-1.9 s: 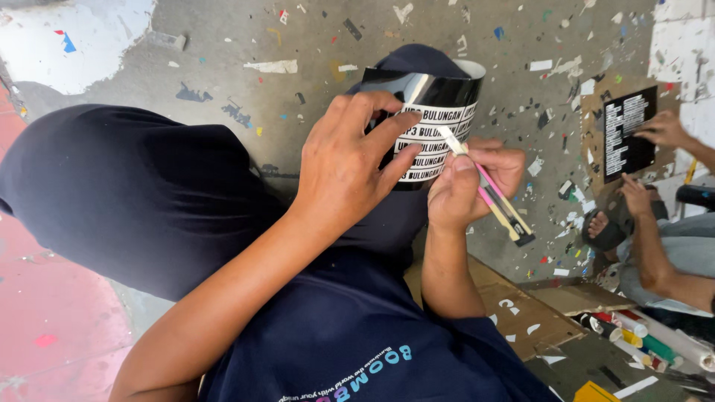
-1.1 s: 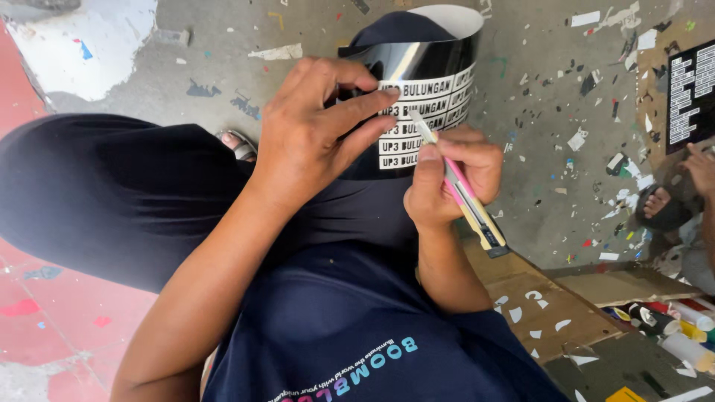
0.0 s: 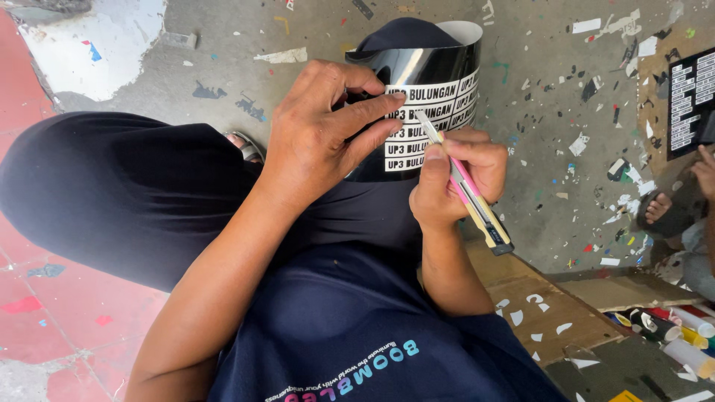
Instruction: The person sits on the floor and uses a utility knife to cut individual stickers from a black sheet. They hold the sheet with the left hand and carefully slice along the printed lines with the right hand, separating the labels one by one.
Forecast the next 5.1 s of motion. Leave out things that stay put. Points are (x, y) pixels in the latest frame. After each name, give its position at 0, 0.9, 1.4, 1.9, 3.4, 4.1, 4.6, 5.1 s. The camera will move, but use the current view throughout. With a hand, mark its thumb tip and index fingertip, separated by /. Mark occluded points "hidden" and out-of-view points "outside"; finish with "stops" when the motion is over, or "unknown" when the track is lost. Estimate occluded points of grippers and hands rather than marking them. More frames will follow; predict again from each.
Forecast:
left hand: (396, 126)/(398, 96) (394, 125)/(397, 94) (392, 125)/(395, 94) (393, 125)/(395, 94) (391, 123)/(394, 94) (394, 111)/(397, 92) (401, 113)/(397, 95) (399, 127)/(402, 111)
right hand: (435, 145)/(454, 147) (436, 145)/(453, 147) (432, 142)/(449, 143) (432, 143)/(448, 143) (436, 144)/(455, 146) (446, 149)/(464, 151) stops

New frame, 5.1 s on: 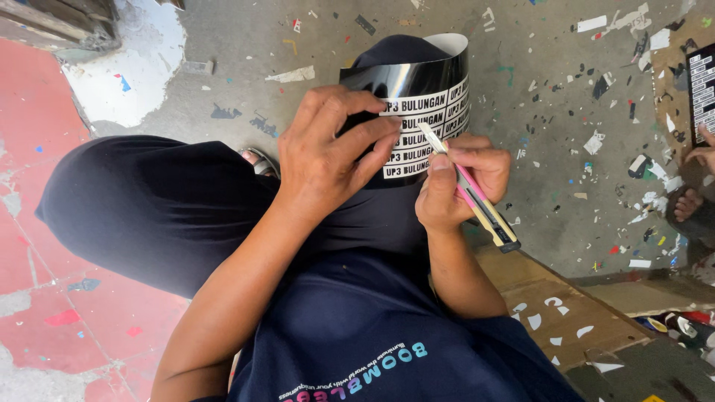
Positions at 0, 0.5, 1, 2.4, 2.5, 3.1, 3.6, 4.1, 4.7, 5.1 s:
pink and yellow utility knife: (470, 189) (470, 190) (470, 190) (463, 189) (463, 189) (460, 191) (460, 198) stops
left hand: (392, 134)/(393, 119) (390, 138)/(399, 107) (389, 147)/(401, 127) (374, 148)/(390, 120) (374, 149)/(393, 122) (379, 149)/(377, 121) (384, 153)/(383, 125) stops
right hand: (444, 156)/(461, 155) (442, 155)/(460, 155) (442, 157)/(460, 156) (433, 155)/(453, 153) (434, 154)/(454, 152) (438, 160)/(455, 157) (433, 163)/(449, 164) (428, 167)/(449, 169) (428, 160)/(445, 160) (429, 159)/(444, 160)

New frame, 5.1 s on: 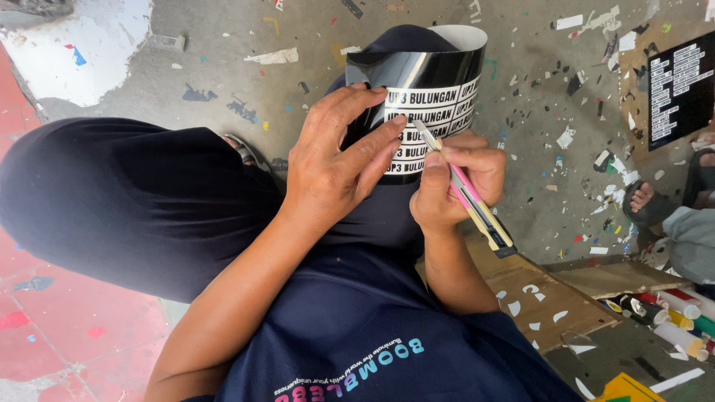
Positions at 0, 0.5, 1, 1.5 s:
pink and yellow utility knife: (465, 190) (464, 188) (465, 187) (446, 196)
left hand: (396, 147)/(401, 119) (394, 146)/(399, 117) (391, 143)/(398, 117) (374, 140)/(383, 118)
right hand: (438, 152)/(454, 153) (436, 149)/(452, 151) (437, 154)/(454, 154) (421, 156)/(441, 157)

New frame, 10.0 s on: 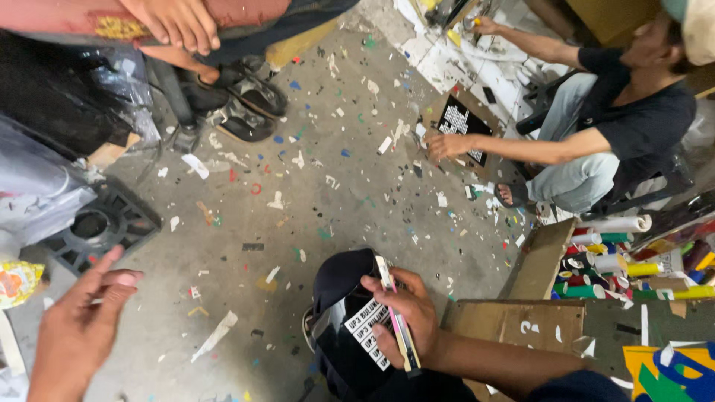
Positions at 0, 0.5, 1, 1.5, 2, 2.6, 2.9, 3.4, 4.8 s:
black sticker sheet with white labels: (363, 326) (383, 339) (450, 379) outside (464, 370) (483, 373) (478, 370) (472, 365) (441, 349)
pink and yellow utility knife: (397, 317) (417, 332) (474, 374) (505, 395) (510, 350) (547, 391) (530, 388) (532, 389) (507, 365)
left hand: (126, 289)/(119, 258) (159, 345)/(160, 320) outside outside outside/(456, 399) (484, 397)/(473, 380) (481, 398)/(478, 392) (475, 393)/(471, 391) outside
right hand: (379, 322)/(381, 295) (397, 336)/(402, 312) (447, 375)/(464, 357) (484, 393)/(507, 379) (488, 354)/(505, 328) (528, 387)/(521, 369) (512, 386)/(512, 359) (501, 382)/(511, 364) (475, 359)/(482, 349)

